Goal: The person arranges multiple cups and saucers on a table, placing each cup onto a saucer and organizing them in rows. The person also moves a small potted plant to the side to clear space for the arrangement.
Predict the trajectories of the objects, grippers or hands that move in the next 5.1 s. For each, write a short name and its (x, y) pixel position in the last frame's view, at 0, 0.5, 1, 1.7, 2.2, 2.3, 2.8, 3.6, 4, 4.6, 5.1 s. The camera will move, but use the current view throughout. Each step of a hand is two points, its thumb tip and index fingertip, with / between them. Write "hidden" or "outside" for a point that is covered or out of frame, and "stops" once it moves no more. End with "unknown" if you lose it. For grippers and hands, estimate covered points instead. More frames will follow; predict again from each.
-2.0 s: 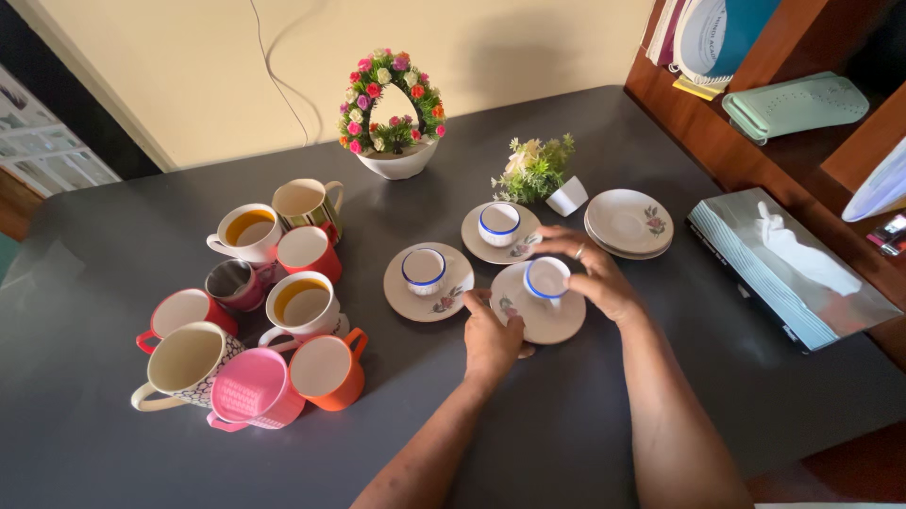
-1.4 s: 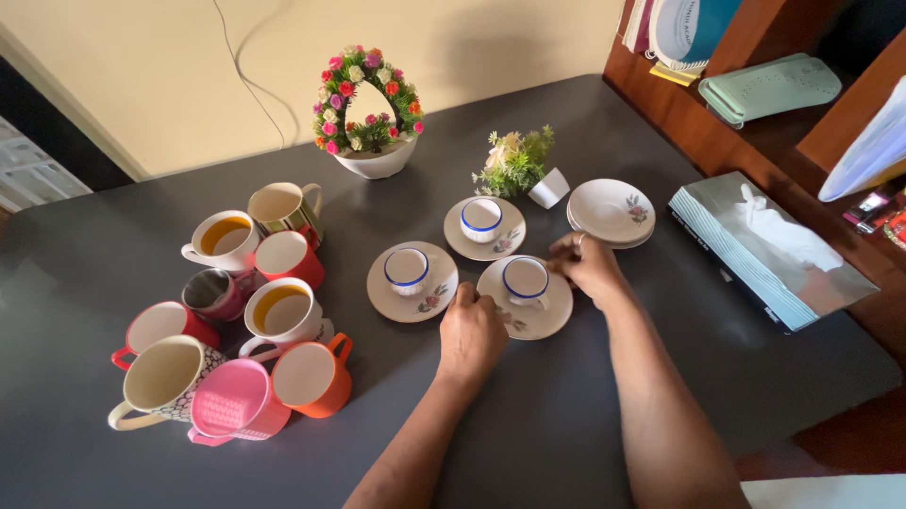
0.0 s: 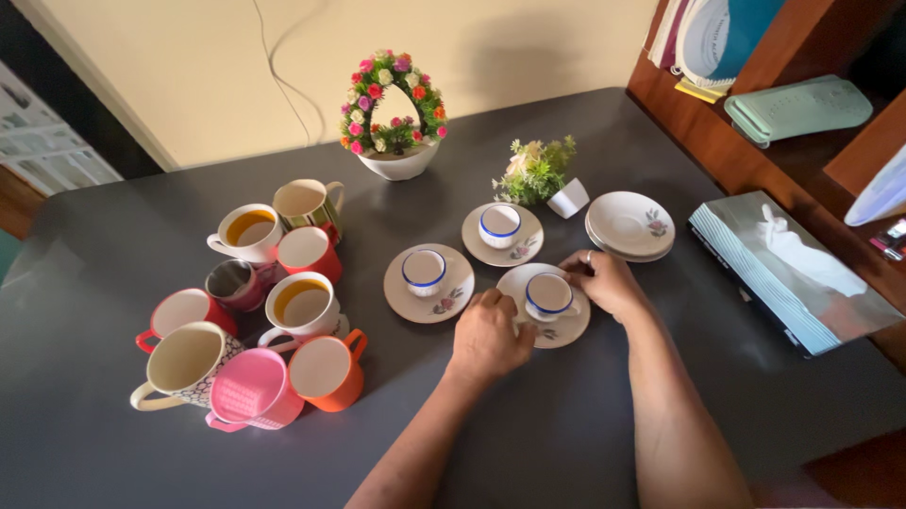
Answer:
white teacup with blue rim: (548, 297) (533, 295) (533, 295) (498, 284) (480, 279) (480, 279) (480, 279) (480, 279) (463, 268) (440, 243) (437, 240)
white teacup with blue rim: (423, 273) (424, 267) (408, 239) (404, 230) (404, 230) (404, 230) (386, 209) (369, 195) stops
white teacup with blue rim: (498, 226) (498, 226) (483, 210) (485, 212) (485, 212) (485, 212) (460, 195) (443, 178) stops
white floral saucer: (544, 308) (529, 308) (529, 308) (495, 296) (479, 292) (479, 292) (479, 292) (479, 292) (461, 279) (440, 254) (437, 253)
white floral saucer: (429, 283) (428, 277) (412, 250) (409, 243) (409, 243) (409, 243) (390, 220) (374, 206) stops
white floral saucer: (503, 235) (503, 235) (486, 220) (488, 222) (488, 222) (488, 222) (463, 204) (447, 187) stops
left hand: (532, 326)/(514, 314) (453, 312)/(441, 307) (446, 300)/(427, 288) (456, 293)/(446, 281) (397, 270)/(381, 272) (399, 267)/(387, 267) (385, 243)/(371, 236) (410, 258)/(405, 260) (420, 280)/(412, 273) (404, 258)/(395, 253) (402, 254)/(393, 252)
right hand: (560, 275)/(561, 270) (552, 254)/(542, 252) (538, 261)/(526, 244) (542, 247)/(536, 248) (544, 248)/(548, 229) (536, 249)/(541, 230) (485, 226)/(502, 198) (500, 216)/(506, 214) (499, 220)/(497, 228) (483, 235)/(483, 232) (477, 240)/(476, 220)

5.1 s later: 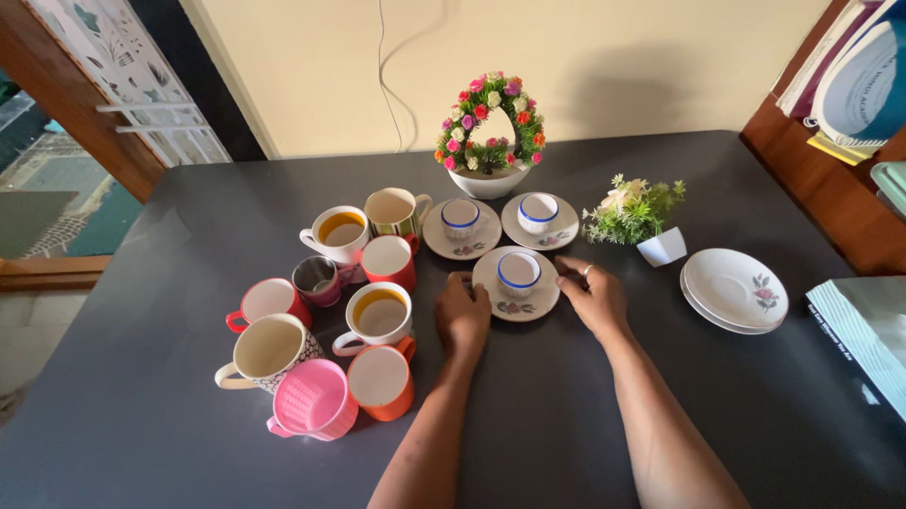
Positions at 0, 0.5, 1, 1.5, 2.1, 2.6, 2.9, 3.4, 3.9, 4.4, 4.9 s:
small plant in white pot: (640, 219) (640, 219) (640, 219) (640, 219) (640, 219) (641, 209) (666, 187) (602, 171) (578, 161) (571, 164) (571, 164)
left hand: (481, 282)/(471, 278) (468, 279)/(462, 269) (469, 276)/(466, 269) (472, 273)/(469, 270) (472, 275)/(468, 269) (466, 277)/(462, 270) (466, 279)/(464, 271) (470, 277)/(466, 271) (471, 278)/(465, 271) (462, 281)/(462, 276) (464, 310)/(460, 303)
right hand: (558, 279)/(560, 258) (553, 228)/(548, 204) (541, 241)/(566, 191) (549, 230)/(557, 207) (563, 214)/(577, 205) (638, 234)/(679, 208) (634, 214)/(675, 213) (584, 208)/(625, 197) (567, 204)/(602, 191) (598, 277)/(624, 249) (556, 287)/(560, 262)

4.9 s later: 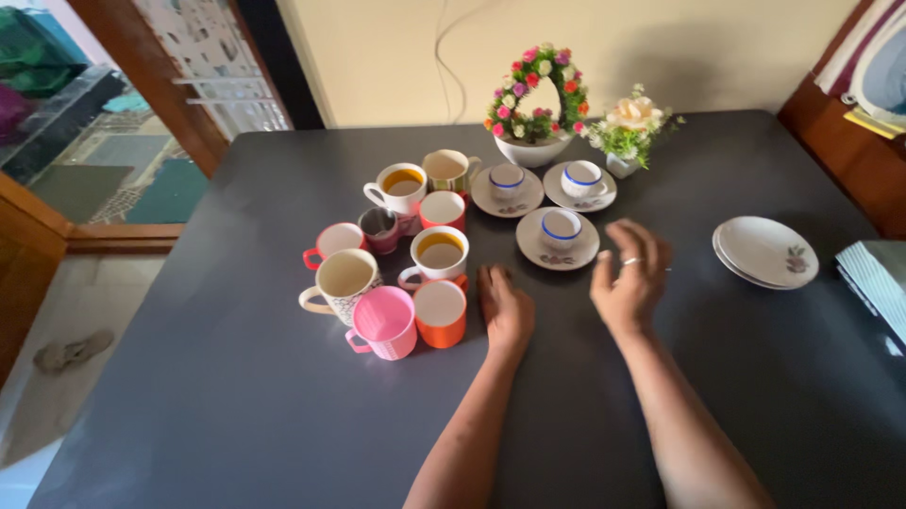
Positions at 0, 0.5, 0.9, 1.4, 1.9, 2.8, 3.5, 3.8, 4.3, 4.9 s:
orange mug: (440, 312) (449, 335) (547, 313) (634, 258) (653, 256) stops
red mug with white interior: (341, 245) (341, 245) (341, 245) (341, 245) (341, 245) (341, 245) (341, 245) (344, 204) (342, 180) (482, 271)
white mug with yellow inner band: (440, 256) (440, 256) (440, 256) (437, 264) (440, 264) (374, 325) (303, 284) (292, 290) stops
pink plastic cup: (385, 321) (385, 321) (385, 321) (385, 321) (385, 321) (281, 366) (227, 326) stops
black and cream patterned mug: (350, 283) (350, 283) (350, 283) (350, 283) (350, 283) (350, 283) (319, 241) (316, 243) stops
left hand: (511, 279)/(507, 272) (543, 307)/(539, 304) (605, 377)/(616, 368) (478, 276)/(462, 251) (462, 274)/(457, 269) (390, 349)/(382, 343) (325, 291)/(316, 270) (334, 214)/(336, 213) (346, 194)/(344, 192) (487, 276)/(486, 274)
right hand: (607, 254)/(614, 230) (467, 360)/(471, 346) (574, 339)/(571, 321) (632, 253)/(645, 244) (484, 317)/(478, 271) (488, 313)/(477, 280) (486, 312)/(476, 282) (486, 306)/(481, 279) (497, 292)/(499, 273) (484, 305)/(524, 236)

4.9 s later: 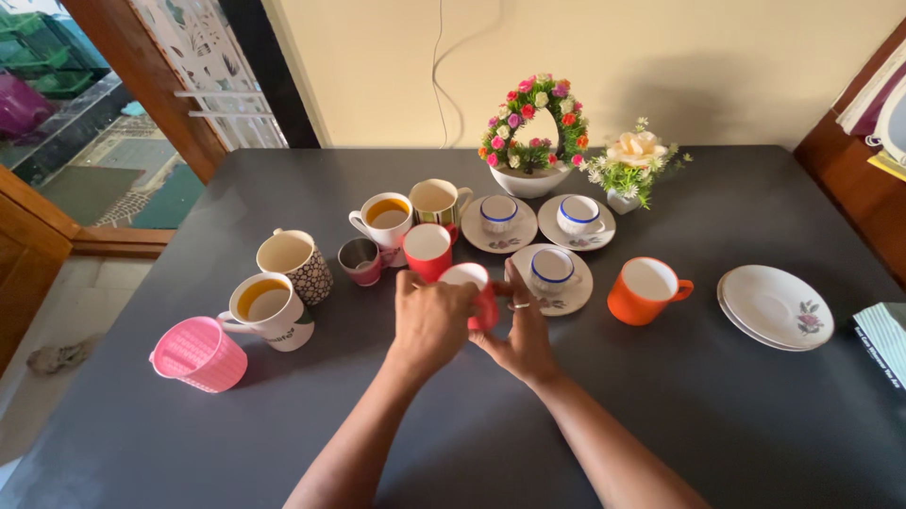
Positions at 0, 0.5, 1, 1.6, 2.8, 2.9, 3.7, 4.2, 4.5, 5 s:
deep white floral saucer: (776, 305) (776, 305) (776, 305) (776, 305) (776, 305) (776, 305) (791, 312) (690, 306) (564, 306) (539, 290)
orange mug: (643, 290) (643, 290) (643, 290) (643, 290) (643, 290) (643, 290) (643, 290) (656, 294) (664, 296) (700, 310)
red mug with white interior: (470, 296) (483, 310) (498, 306) (505, 300) (497, 316) (496, 317) (500, 323) stops
red mug with white interior: (428, 250) (430, 253) (449, 275) (451, 278) (447, 299) (450, 298) (446, 305) stops
left hand: (471, 304)/(470, 302) (410, 256)/(420, 236) (427, 275)/(430, 265) (468, 289)/(437, 283) (449, 322)/(421, 323) (454, 303)/(436, 304) (611, 416)/(609, 361) (564, 327)/(600, 314) (539, 312)/(538, 296) (519, 300)/(516, 285)
right hand: (470, 332)/(513, 262) (470, 333)/(511, 262) (494, 313)/(525, 258) (498, 311)/(528, 261) (491, 334)/(506, 273) (488, 340)/(509, 280) (753, 334)/(766, 321) (688, 342)/(694, 333) (621, 336)/(640, 303) (693, 322)/(691, 293)

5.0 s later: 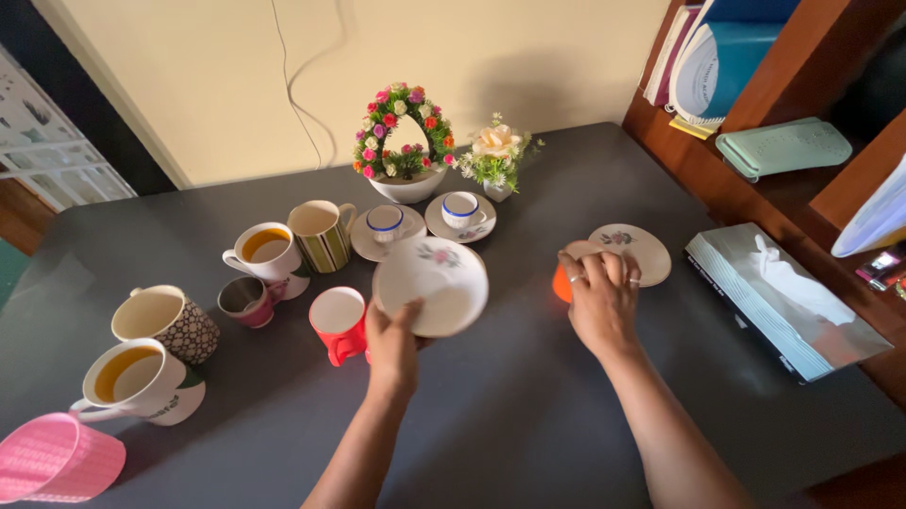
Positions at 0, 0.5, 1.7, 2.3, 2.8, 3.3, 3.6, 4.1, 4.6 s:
deep white floral saucer: (430, 287) (516, 319) (533, 268) (530, 263) stops
flat white floral saucer: (631, 254) (631, 254) (631, 254) (631, 254) (631, 254) (659, 256) (683, 230) (434, 255) (349, 299)
orange mug: (573, 273) (602, 266) stops
red mug with white interior: (401, 329) (401, 329) (401, 329) (401, 329) (401, 329) (401, 329) (401, 329) (403, 319) (312, 370)
red mug with white interior: (341, 321) (341, 321) (341, 321) (341, 321) (341, 321) (341, 321) (341, 321) (343, 306) (258, 332)
left hand: (414, 302)/(410, 288) (470, 317)/(490, 327) (544, 337)/(522, 296) (542, 329)/(516, 289) (531, 326)/(525, 305) (528, 325)/(528, 315) (488, 327)/(497, 307) (383, 316)/(378, 296) (284, 341)/(296, 334)
right hand: (569, 285)/(561, 259) (543, 302)/(536, 309) (544, 299)/(568, 264) (545, 294)/(562, 271) (672, 275)/(675, 262) (661, 276)/(651, 266) (681, 259)/(682, 246) (462, 273)/(455, 262) (387, 318)/(360, 314)

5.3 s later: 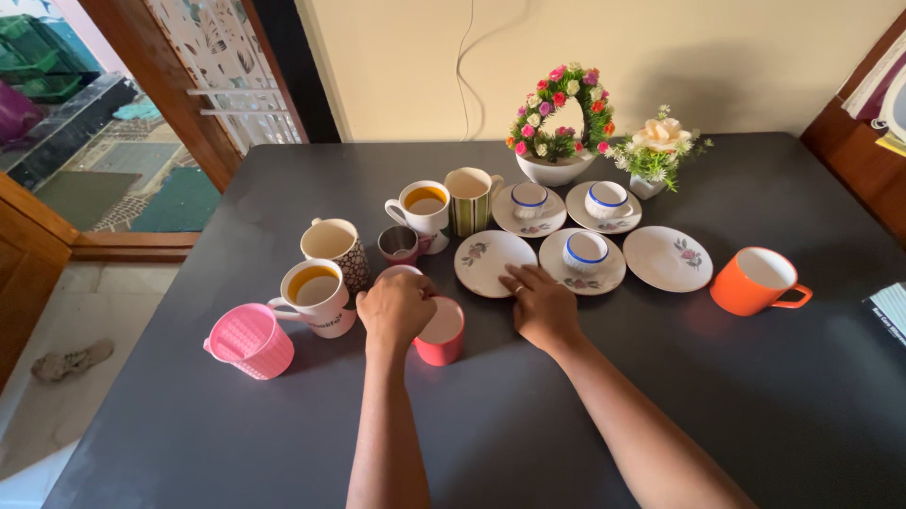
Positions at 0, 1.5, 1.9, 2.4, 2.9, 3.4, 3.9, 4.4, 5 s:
flat white floral saucer: (495, 263) (513, 268) (513, 268) (513, 268) (513, 268) (494, 273) (485, 267) (487, 271) (499, 268)
red mug with white interior: (439, 331) (674, 248) (668, 247) (672, 247) (683, 244) stops
red mug with white interior: (399, 286) (412, 291) (437, 276) (494, 251) (486, 263) (486, 250) (492, 250) (490, 251) (497, 251)
left hand: (426, 303)/(434, 294) (436, 311)/(408, 256) (460, 294)/(425, 239) (505, 270)/(493, 216) (445, 255)/(439, 252) (452, 267)/(448, 267) (467, 283)/(452, 260) (467, 285)/(461, 256) (460, 279)/(454, 270)
right hand: (520, 300)/(502, 280) (676, 263)/(677, 219) (647, 243)/(684, 201) (643, 239)/(689, 224) (591, 252)/(597, 240) (494, 265)/(498, 253) (492, 265)/(493, 254) (491, 265)/(492, 254) (596, 248)/(609, 233)

